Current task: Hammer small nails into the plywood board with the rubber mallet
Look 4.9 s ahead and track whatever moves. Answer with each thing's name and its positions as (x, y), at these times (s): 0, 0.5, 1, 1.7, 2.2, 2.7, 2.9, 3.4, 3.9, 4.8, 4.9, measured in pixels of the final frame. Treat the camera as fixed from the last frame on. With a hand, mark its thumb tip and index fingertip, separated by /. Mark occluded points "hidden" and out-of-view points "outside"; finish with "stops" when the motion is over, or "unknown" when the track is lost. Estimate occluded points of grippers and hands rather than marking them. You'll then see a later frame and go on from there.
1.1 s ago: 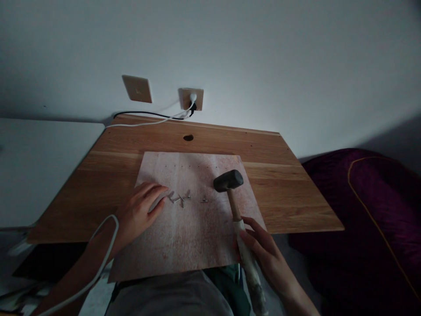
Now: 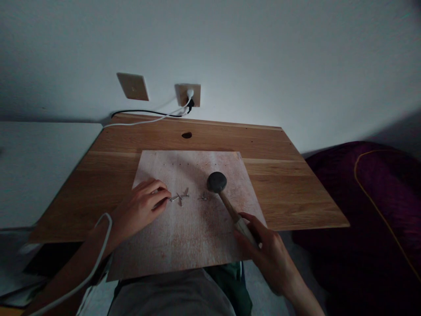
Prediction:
black rubber mallet with wooden handle: (236, 218) (236, 217) (234, 216) (258, 221) (256, 223) (255, 222) (256, 223) (255, 223) (256, 223) (249, 189) (254, 190)
small metal nail: (170, 195) (173, 194) (188, 169) (226, 161) (229, 161) (229, 161) (229, 160) (228, 161) stops
left hand: (165, 197)/(169, 201) (165, 197)/(173, 197) (187, 170)/(195, 165) (226, 163)/(229, 159) (228, 163)/(231, 161) (228, 163)/(231, 161) (227, 160)/(230, 160) (228, 162)/(227, 163) (227, 162)/(227, 163) (226, 170)/(229, 154) (227, 169)/(230, 154)
right hand: (235, 229)/(234, 217) (234, 228)/(233, 217) (233, 227)/(232, 215) (257, 229)/(254, 218) (253, 229)/(252, 219) (253, 228)/(251, 219) (253, 229)/(252, 220) (252, 229)/(252, 220) (250, 228)/(249, 219) (241, 189)/(241, 185) (245, 188)/(245, 186)

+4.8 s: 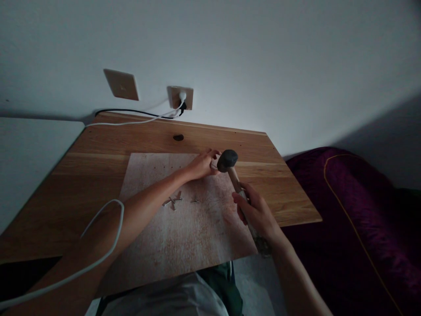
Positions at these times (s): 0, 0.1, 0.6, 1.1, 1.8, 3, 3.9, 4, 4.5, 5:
black rubber mallet with wooden handle: (239, 191) (244, 192) (241, 203) stops
small metal nail: (195, 198) (195, 198) (195, 198) (195, 198) (195, 198) (201, 182) (205, 163) (206, 164) stops
left hand: (217, 173)/(220, 158) (218, 172)/(220, 158) (215, 167)/(221, 162) (217, 167)/(217, 167) (217, 166)/(217, 168) (199, 181)/(202, 183) (206, 165)/(209, 165) (206, 165)/(209, 165) (209, 167)/(212, 163) (208, 166)/(207, 166)
right hand: (233, 192)/(232, 188) (237, 191)/(235, 188) (233, 199)/(233, 197) stops

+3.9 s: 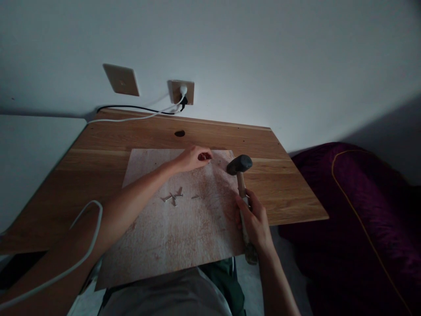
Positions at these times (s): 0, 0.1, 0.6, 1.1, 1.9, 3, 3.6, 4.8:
black rubber mallet with wooden handle: (244, 199) (244, 199) (244, 199) (244, 199) (244, 200) (237, 198) (227, 187) (236, 202)
small metal nail: (195, 197) (195, 197) (195, 197) (195, 197) (195, 197) (195, 197) (195, 197) (198, 157)
left hand: (208, 161)/(211, 161) (208, 161)/(211, 161) (211, 163)/(214, 158) (210, 162)/(209, 162) (210, 162)/(208, 163) (210, 162)/(207, 163) (214, 176)/(217, 150) (198, 158)/(200, 158)
right hand: (237, 195)/(236, 192) (236, 195)/(236, 193) (236, 195)/(236, 194) (236, 195)/(236, 193) (235, 195)/(236, 192) (229, 195)/(228, 193) (220, 187)/(220, 182) (230, 198)/(231, 196)

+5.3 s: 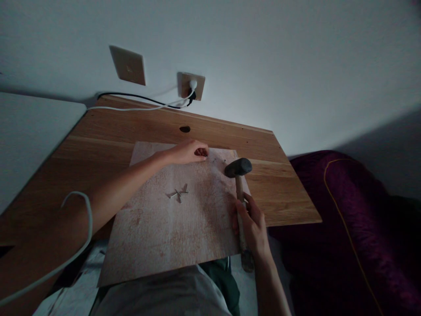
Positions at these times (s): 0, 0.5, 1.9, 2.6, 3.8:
black rubber mallet with wooden handle: (241, 202) (241, 202) (235, 181) (236, 186) (236, 202)
small metal nail: (185, 187) (185, 187) (185, 187) (185, 187) (194, 180)
left hand: (205, 159)/(205, 159) (208, 164)/(205, 160) (206, 170)/(209, 153) (207, 163)/(206, 161) (191, 181)/(193, 184)
right hand: (236, 198)/(235, 195) (236, 198)/(235, 195) (231, 181)/(230, 177) (230, 182)/(229, 178) (232, 199)/(232, 192)

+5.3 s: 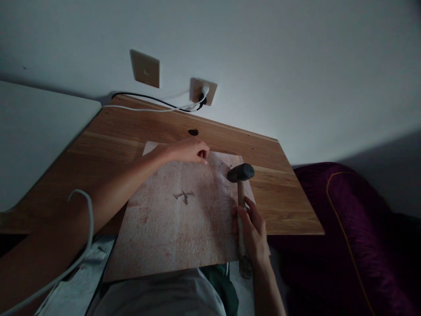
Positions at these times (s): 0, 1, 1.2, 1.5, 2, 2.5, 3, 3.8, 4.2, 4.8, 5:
black rubber mallet with wooden handle: (242, 208) (242, 208) (241, 208) (241, 208) (224, 187) (229, 205) stops
small metal nail: (189, 194) (189, 194) (189, 194) (189, 194) (189, 194) (191, 195) (204, 163) (199, 156) (197, 157) stops
left hand: (204, 163)/(202, 161) (205, 164)/(203, 163) (203, 163)/(203, 164) (203, 163)/(201, 162) (191, 154)/(197, 153) (195, 191)/(195, 185) (199, 164)/(202, 169) (195, 157)/(196, 160) (193, 156)/(194, 159) (191, 156)/(192, 158) (189, 157)/(191, 159)
right hand: (238, 204)/(237, 197) (237, 203)/(237, 197) (237, 204)/(236, 197) (237, 204)/(237, 197) (217, 188)/(220, 178) (223, 201)/(227, 194) stops

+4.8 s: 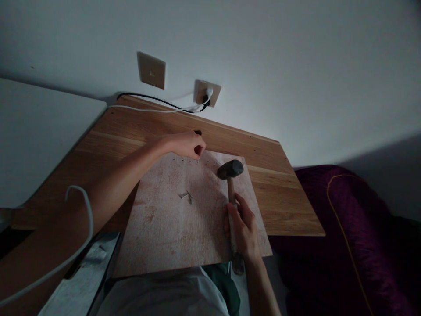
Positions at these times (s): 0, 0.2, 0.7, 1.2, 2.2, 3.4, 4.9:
small metal nail: (189, 199) (189, 199) (189, 199) (189, 199) (189, 199) (191, 197) (197, 160)
left hand: (195, 156)/(196, 159) (193, 157)/(195, 160) (197, 160)/(197, 161) (193, 161)/(197, 159) (199, 164)/(198, 162) (196, 197)/(195, 191) (190, 159)/(193, 163)

